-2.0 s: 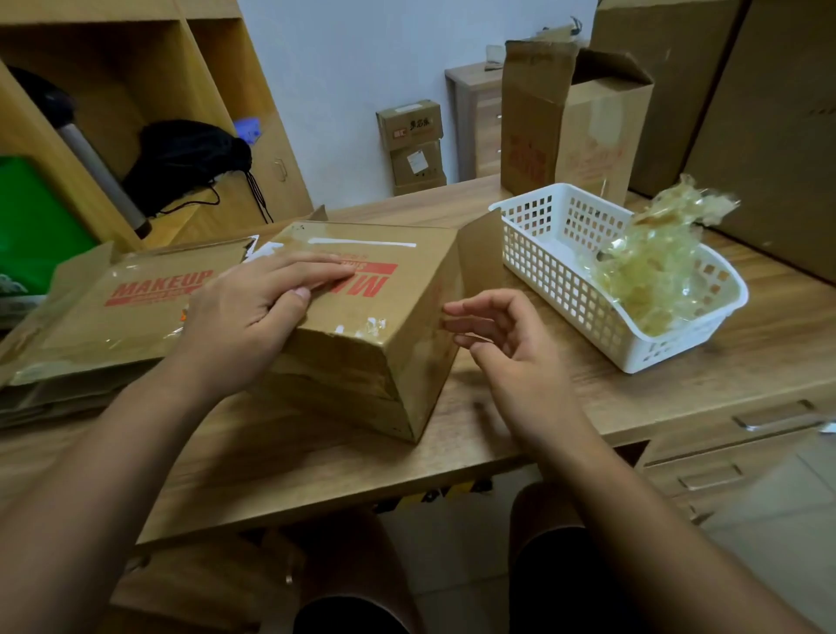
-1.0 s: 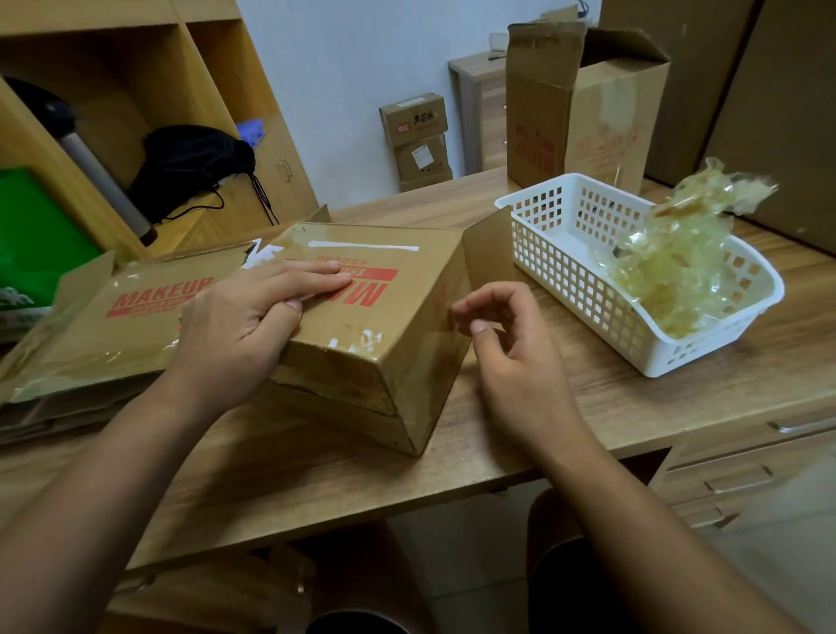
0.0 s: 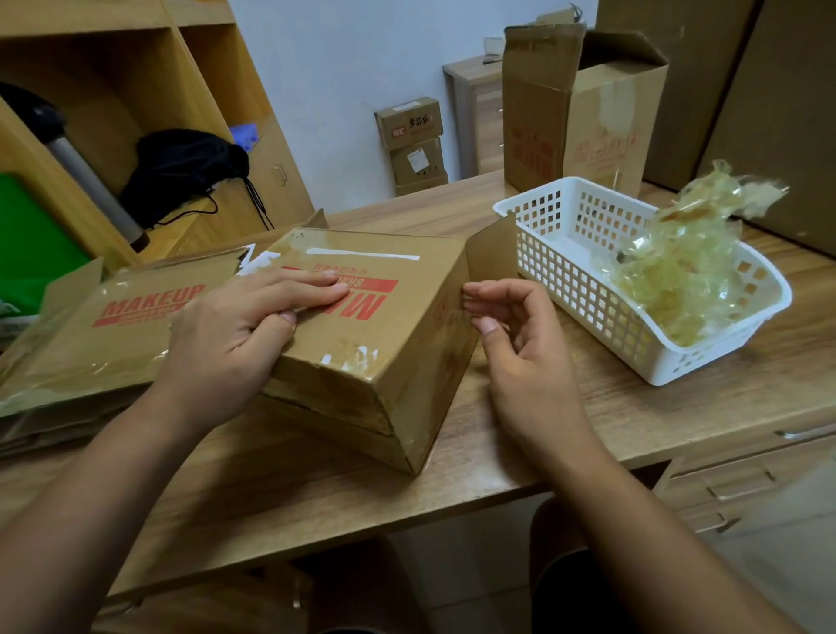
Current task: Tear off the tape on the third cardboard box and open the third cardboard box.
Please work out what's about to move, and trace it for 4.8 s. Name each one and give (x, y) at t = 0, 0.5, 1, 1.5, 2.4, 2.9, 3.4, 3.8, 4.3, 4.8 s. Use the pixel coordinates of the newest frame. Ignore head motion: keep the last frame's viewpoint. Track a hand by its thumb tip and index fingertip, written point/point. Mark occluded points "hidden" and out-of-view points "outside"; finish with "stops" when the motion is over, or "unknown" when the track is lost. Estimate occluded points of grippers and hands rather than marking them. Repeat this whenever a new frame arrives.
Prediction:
left hand: (284, 308)/(340, 284) (285, 310)/(341, 287) (286, 314)/(342, 293) (285, 311)/(343, 290) (285, 321)/(344, 301) stops
right hand: (484, 318)/(480, 290) (492, 328)/(482, 311) (493, 341)/(477, 324) (489, 338)/(478, 316) (498, 330)/(482, 315) (504, 332)/(489, 317) (499, 332)/(474, 319) (500, 328)/(481, 315) (495, 334)/(468, 312) (500, 349)/(471, 344)

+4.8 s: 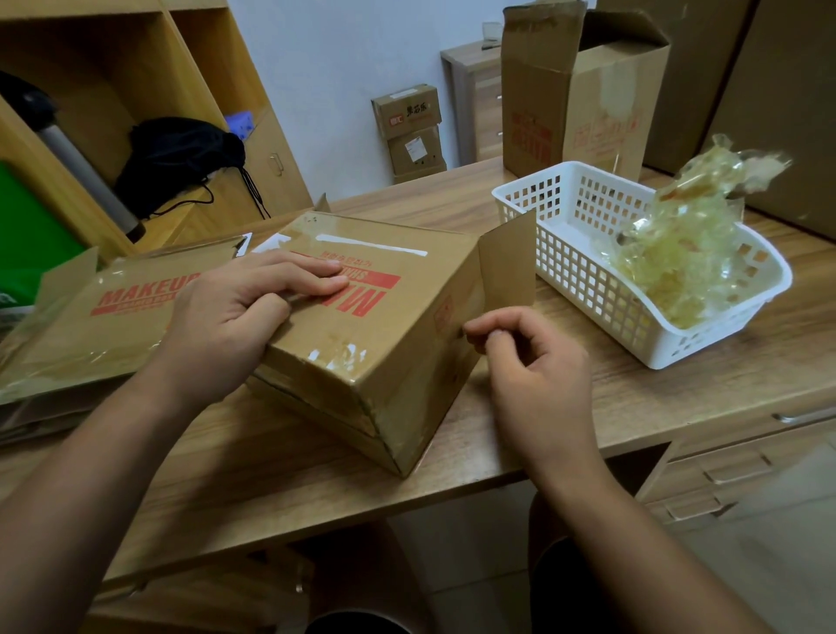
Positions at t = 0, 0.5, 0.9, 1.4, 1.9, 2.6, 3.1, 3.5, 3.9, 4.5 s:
right hand: (499, 333)/(470, 328) (509, 351)/(484, 335) (502, 352)/(485, 330) (502, 350)/(489, 329) (492, 353)/(474, 326) (486, 336)/(489, 324) (477, 329)/(487, 320) (468, 350)/(480, 334) (458, 336)/(467, 329) (469, 388)/(468, 388)

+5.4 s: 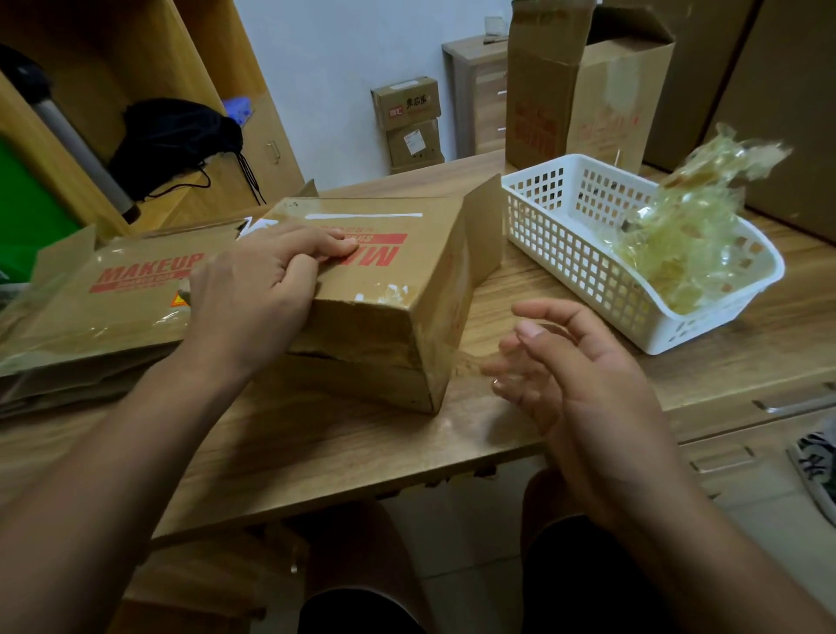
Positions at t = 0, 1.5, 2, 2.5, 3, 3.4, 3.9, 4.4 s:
cardboard box with red MAKEUP print: (372, 288) (369, 282) (389, 278) (384, 276) (381, 279) (367, 271) (357, 271) (345, 272)
strip of clear packing tape: (481, 366) (520, 353) (415, 397) (457, 369) (459, 350) (345, 451) (510, 360) (464, 414)
left hand: (299, 244)/(355, 233) (403, 289)/(387, 228) (443, 276)/(402, 225) (390, 292)/(389, 232) (405, 272)/(389, 215) (419, 246)/(385, 217) unknown
right hand: (520, 329)/(513, 310) (498, 344)/(526, 358) (388, 423)/(395, 410) (435, 383)/(445, 343) (445, 360)/(441, 337) (315, 487)/(303, 466) (466, 342)/(497, 350) (426, 390)/(448, 381)

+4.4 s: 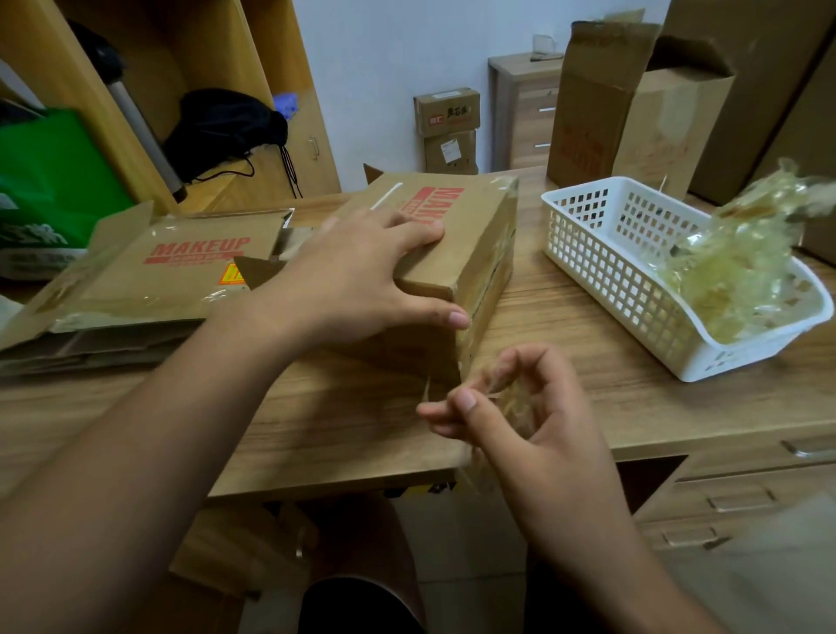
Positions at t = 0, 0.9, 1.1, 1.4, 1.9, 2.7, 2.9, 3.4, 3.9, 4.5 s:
strip of clear packing tape: (499, 416) (507, 390) (517, 381) (436, 444) (461, 442) (535, 318) (528, 321) (519, 269) (508, 276) (496, 321)
left hand: (475, 314)/(446, 221) (468, 296)/(449, 216) (487, 292)/(449, 217) (494, 282)/(451, 211) (487, 292)/(449, 223) (501, 284)/(496, 248) (499, 283)/(501, 267) (447, 263)/(446, 266) (438, 226)/(438, 227) (472, 237)/(489, 239)
right hand: (466, 387)/(490, 381) (461, 403)/(495, 372) (479, 385)/(490, 366) (400, 447)/(403, 430) (412, 460)/(438, 409) (553, 316)/(505, 257) (526, 330)/(487, 265) (568, 285)/(586, 254) (564, 272)/(566, 221) (508, 294)/(512, 281)

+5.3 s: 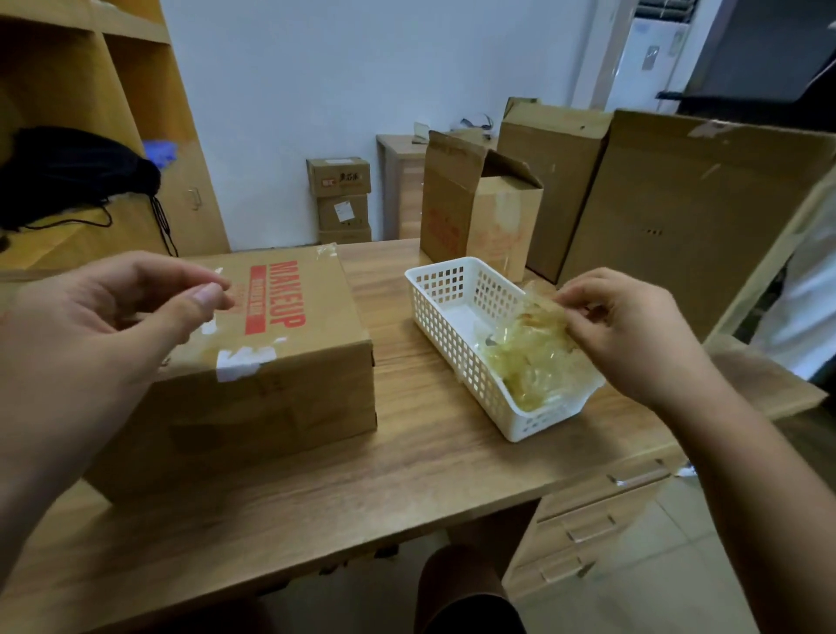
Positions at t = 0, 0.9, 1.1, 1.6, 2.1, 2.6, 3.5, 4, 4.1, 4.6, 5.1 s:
cardboard box with red MAKEUP print: (242, 359) (243, 355) (249, 354) (239, 357) (251, 305) (253, 297) (302, 351) (283, 352) (282, 352) (278, 387) (278, 387)
strip of clear packing tape: (555, 320) (492, 312) stops
left hand: (192, 284)/(207, 287) (209, 384)/(238, 323) (217, 382)/(240, 318) (178, 398)/(185, 315) outside/(1, 288) (150, 304)/(169, 225) (272, 343)/(304, 285) (255, 344)/(287, 280) (256, 344)/(287, 283) (288, 355)/(323, 319) (291, 352)/(323, 320)
right hand: (562, 310)/(548, 308) (554, 290)/(522, 275) (491, 326)/(458, 312) (317, 382)/(313, 285) (351, 334)/(359, 281) (333, 376)/(315, 361) (408, 402)/(394, 401) (473, 352)/(465, 334) (481, 348)/(474, 329) (454, 372)/(434, 356) (421, 395)/(401, 378)

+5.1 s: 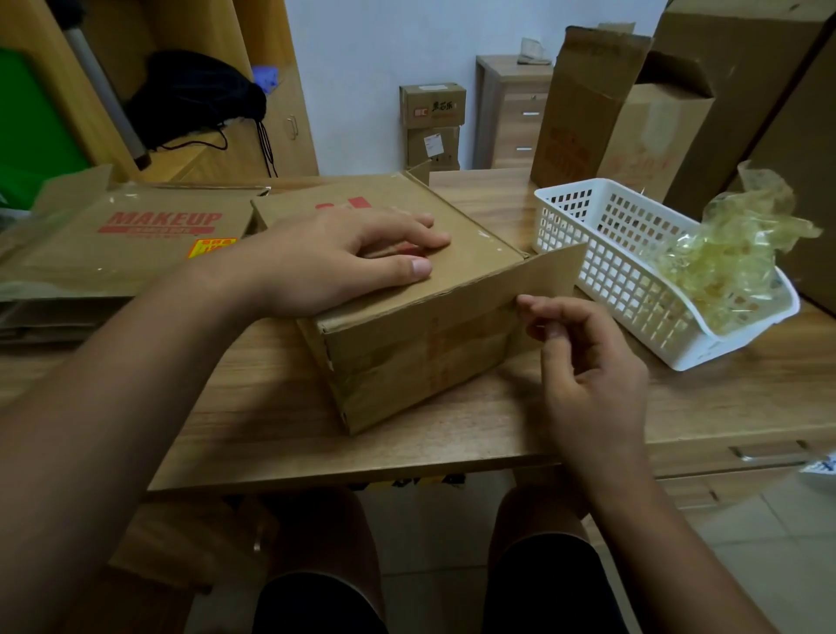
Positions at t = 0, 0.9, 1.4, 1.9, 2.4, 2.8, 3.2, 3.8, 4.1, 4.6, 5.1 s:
cardboard box with red MAKEUP print: (415, 293) (415, 291) (416, 290) (413, 289) (414, 289) (415, 289) (409, 287) (404, 285) (400, 283) stops
left hand: (432, 257)/(459, 230) (436, 251)/(458, 232) (439, 251)/(460, 230) (438, 251)/(459, 230) (438, 251)/(459, 228) (444, 254)/(459, 229) (439, 245)/(459, 228) (441, 237)/(452, 223) (441, 231)/(450, 216) (437, 228)/(442, 213) (438, 226)/(444, 212)
right hand: (553, 324)/(537, 301) (551, 323)/(539, 301) (555, 319)/(542, 305) (552, 317)/(538, 301) (549, 316)/(540, 295) (545, 322)/(536, 302) (474, 361)/(456, 335) (464, 362)/(459, 328) (461, 362)/(454, 332) (476, 330)/(468, 311) (475, 335)/(464, 317)

